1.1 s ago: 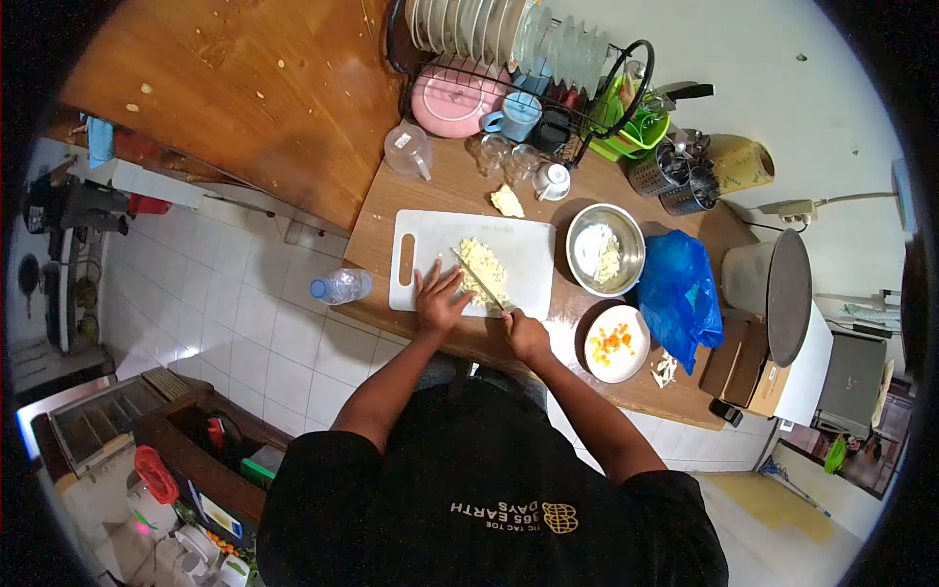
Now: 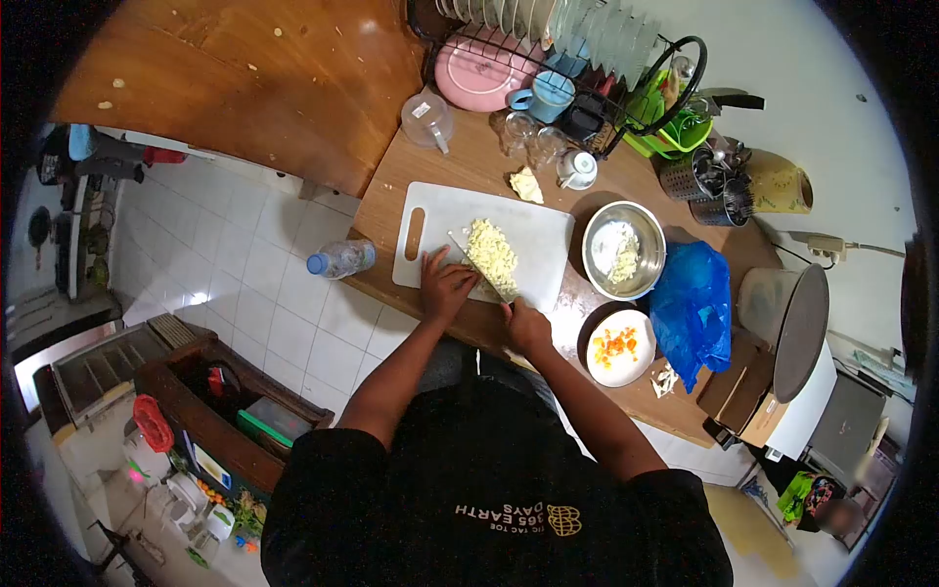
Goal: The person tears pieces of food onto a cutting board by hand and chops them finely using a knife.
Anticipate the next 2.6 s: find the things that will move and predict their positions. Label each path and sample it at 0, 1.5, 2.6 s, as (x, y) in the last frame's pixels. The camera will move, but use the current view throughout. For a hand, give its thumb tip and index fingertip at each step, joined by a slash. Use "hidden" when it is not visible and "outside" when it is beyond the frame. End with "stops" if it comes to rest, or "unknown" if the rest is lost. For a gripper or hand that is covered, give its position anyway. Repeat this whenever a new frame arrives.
kitchen knife: (483, 273) (511, 270) (516, 248)
right hand: (505, 300)/(519, 306) (530, 300)/(542, 301) (535, 276)/(548, 280)

